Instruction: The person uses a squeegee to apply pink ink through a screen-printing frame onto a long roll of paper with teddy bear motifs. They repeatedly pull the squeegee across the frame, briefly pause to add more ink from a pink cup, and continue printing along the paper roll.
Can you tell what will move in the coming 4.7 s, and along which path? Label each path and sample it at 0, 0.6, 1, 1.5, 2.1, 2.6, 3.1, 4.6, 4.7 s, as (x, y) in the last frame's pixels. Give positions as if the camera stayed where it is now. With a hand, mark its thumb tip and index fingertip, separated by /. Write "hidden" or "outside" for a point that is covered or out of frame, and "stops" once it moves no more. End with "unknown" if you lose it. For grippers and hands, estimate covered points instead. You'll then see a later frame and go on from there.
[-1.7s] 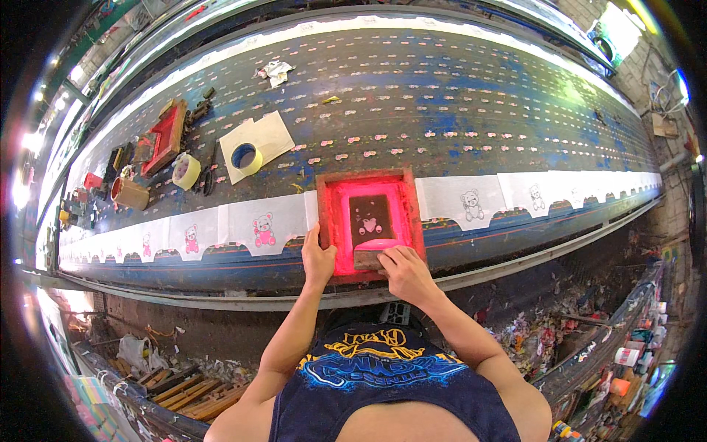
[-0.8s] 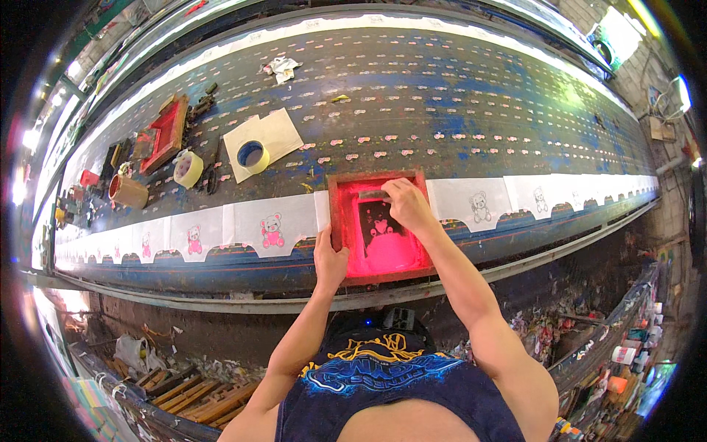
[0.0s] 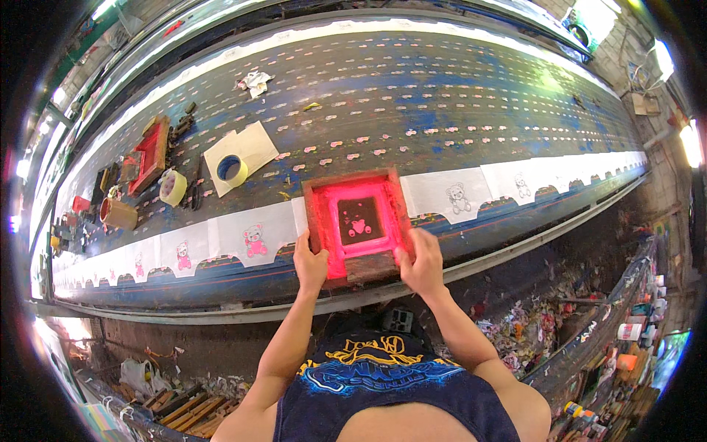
wooden screen-printing frame with pink ink: (358, 227) (436, 206) (449, 208) (446, 208) (450, 207) (450, 208) (450, 207) (511, 196) (511, 196)
small wooden squeegee: (370, 265) (448, 243) (459, 242) (471, 239) (460, 231) (449, 181) (460, 224) (519, 226) (519, 226)
left hand: (322, 251)/(308, 229) (401, 230)/(388, 206) (415, 230)/(400, 209) (417, 230)/(401, 209) (421, 230)/(404, 210) (422, 231)/(406, 210) (422, 230)/(406, 209) (487, 213)/(474, 195) (487, 212)/(474, 194)
right hand: (398, 248)/(411, 231) (478, 219)/(482, 212) (487, 219)/(490, 214) (479, 254)/(486, 228) (474, 239)/(468, 228) (461, 182)/(457, 175) (473, 231)/(468, 220) (539, 209)/(538, 205) (539, 208)/(538, 204)

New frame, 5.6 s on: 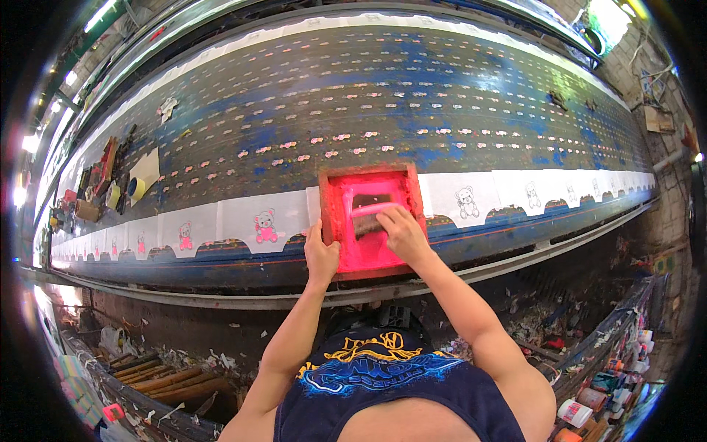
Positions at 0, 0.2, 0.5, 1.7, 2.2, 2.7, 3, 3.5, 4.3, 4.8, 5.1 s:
wooden screen-printing frame with pink ink: (372, 221) (372, 220) (372, 221) (418, 211) (456, 210) (453, 211) (454, 211) (457, 210) (456, 210) (483, 204) (518, 199)
small wooden squeegee: (371, 220) (368, 198) (371, 213) (425, 254) (464, 247) (474, 246) (466, 238) (460, 176) (472, 246) (490, 243) (525, 232)
left hand: (334, 242)/(319, 220) (334, 243)/(319, 221) (335, 243)/(320, 221) (377, 234)/(365, 208) (420, 229)/(409, 206) (420, 229)/(406, 208) (422, 230)/(407, 209) (425, 231)/(411, 209) (424, 230)/(411, 208) (450, 227)/(441, 202) (491, 218)/(482, 196)
right hand: (387, 230)/(380, 219) (381, 202)/(376, 194) (386, 221)/(379, 212) (462, 233)/(468, 226) (494, 229)/(498, 222) (479, 262)/(480, 242) (476, 245)/(474, 235) (467, 179)/(465, 175) (481, 252)/(485, 236) (518, 222)/(521, 217) (547, 214)/(548, 210)

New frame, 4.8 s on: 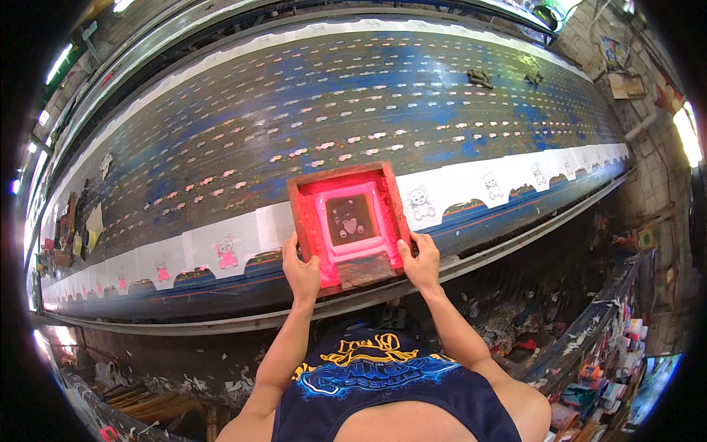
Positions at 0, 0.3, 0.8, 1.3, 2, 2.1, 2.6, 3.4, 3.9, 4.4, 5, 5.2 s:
wooden screen-printing frame with pink ink: (349, 227) (406, 211) (413, 213) (411, 212) (413, 213) (413, 213) (412, 212) (481, 193) stops
small wooden squeegee: (363, 270) (419, 249) (424, 250) (427, 246) (415, 201) (419, 226) (432, 247) (492, 226) (492, 227) (497, 222) (481, 166) (490, 204)
left hand: (313, 256)/(298, 231) (370, 238)/(355, 215) (375, 238)/(359, 218) (379, 238)/(362, 218) (382, 239)/(365, 218) (382, 239)/(365, 218) (381, 236)/(364, 216) (454, 214)/(443, 193) stops
right hand: (401, 241)/(409, 232) (451, 223)/(456, 217) (456, 228)/(461, 217) (441, 251)/(434, 240) (429, 206)/(422, 199) (436, 228)/(426, 218) (447, 246)/(449, 229) (512, 205)/(512, 200) (514, 206)/(513, 200) (506, 227)/(502, 217) (489, 168)/(485, 165) (501, 207)/(497, 200)

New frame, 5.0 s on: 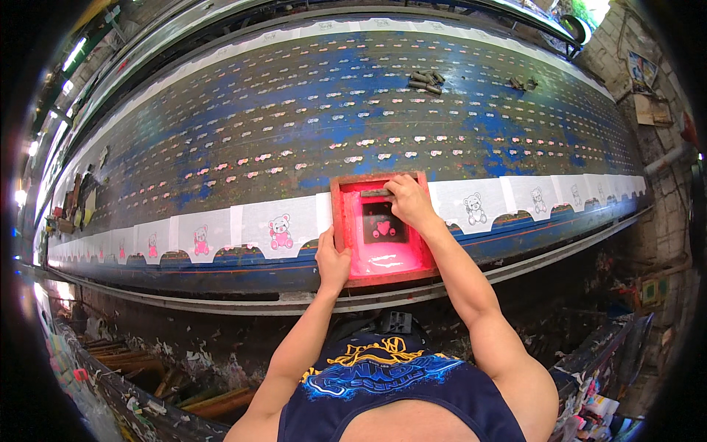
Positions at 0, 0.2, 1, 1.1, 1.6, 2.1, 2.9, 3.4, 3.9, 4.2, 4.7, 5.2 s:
wooden screen-printing frame with pink ink: (382, 228) (381, 228) (381, 228) (382, 227) (458, 214) (464, 216) (462, 216) (462, 217) (463, 216) (467, 215) (510, 204) (525, 205)
small wooden squeegee: (380, 193) (380, 242) (391, 268) (392, 268) (467, 252) (473, 253) (468, 210) (467, 208) (476, 246) (475, 251) (518, 239) (532, 236)
left hand: (344, 248)/(331, 226) (345, 249)/(331, 227) (344, 248)/(332, 225) (343, 249)/(332, 225) (421, 236)/(413, 212) (431, 235)/(422, 214) (432, 237)/(421, 215) (433, 237)/(422, 215) (433, 235)/(422, 214) (431, 235)/(420, 214) (482, 224)/(477, 200) (502, 222)/(494, 202)
right hand: (392, 197)/(387, 192) (397, 248)/(389, 238) (431, 244)/(435, 238) (436, 241)/(435, 238) (501, 228)/(499, 224) (505, 230)/(504, 226) (480, 218)/(476, 208) (479, 213)/(475, 205) (489, 252)/(486, 241) (501, 239)/(507, 227) (541, 219)/(541, 215) (552, 218)/(551, 216)

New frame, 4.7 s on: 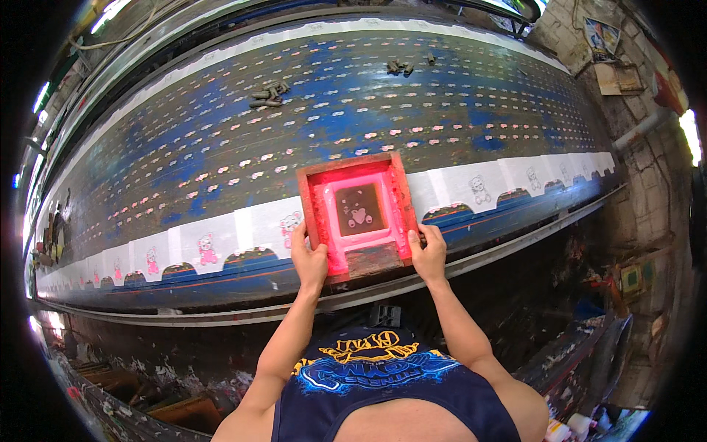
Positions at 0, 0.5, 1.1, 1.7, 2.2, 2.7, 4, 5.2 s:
wooden screen-printing frame with pink ink: (357, 218) (394, 215) (395, 215) (395, 215) (397, 216) (392, 216) (469, 200) (469, 199)
small wooden squeegee: (371, 260) (407, 253) (409, 251) (392, 188) (405, 242) (406, 253) (479, 232) (468, 169)
left hand: (320, 244)/(309, 219) (358, 238)/(346, 216) (360, 238)/(348, 216) (360, 240)/(348, 218) (362, 240)/(349, 218) (360, 238)/(348, 216) (440, 220)/(429, 198) (443, 221)/(432, 200)
right hand: (408, 232)/(416, 227) (439, 227)/(443, 223) (420, 264)/(417, 246) (407, 190)/(400, 184) (419, 245)/(413, 235) (431, 245)/(437, 227) (505, 212)/(504, 209) (479, 173)/(475, 168)

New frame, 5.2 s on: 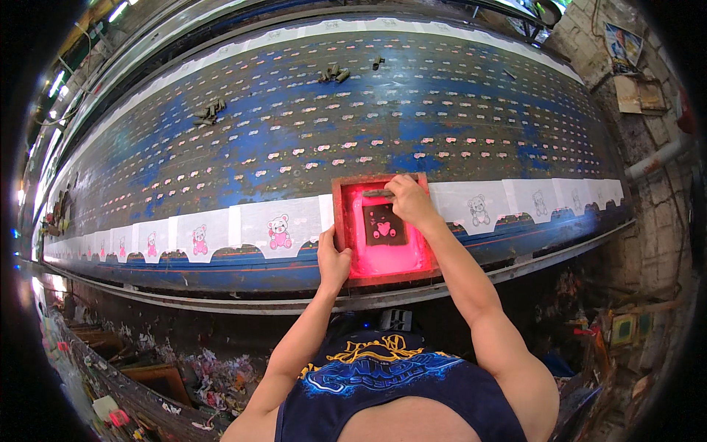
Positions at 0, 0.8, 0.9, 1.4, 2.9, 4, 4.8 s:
wooden screen-printing frame with pink ink: (383, 228) (382, 231) (381, 231) (445, 216) (466, 216) (466, 217) (519, 206)
small wooden squeegee: (381, 193) (390, 272) (390, 271) (453, 257) (473, 218) (481, 251) (525, 240)
left hand: (345, 249)/(335, 225) (344, 250)/(335, 226) (343, 251)/(335, 227) (406, 238)/(398, 213) (435, 237)/(425, 215) (436, 236)/(426, 214) (491, 225)/(487, 203)
right hand: (395, 199)/(390, 193) (419, 259)/(431, 246) (422, 256)/(433, 246) (488, 237)/(489, 231) (483, 223)/(480, 215) (490, 259)/(489, 245) (546, 227)/(547, 221)

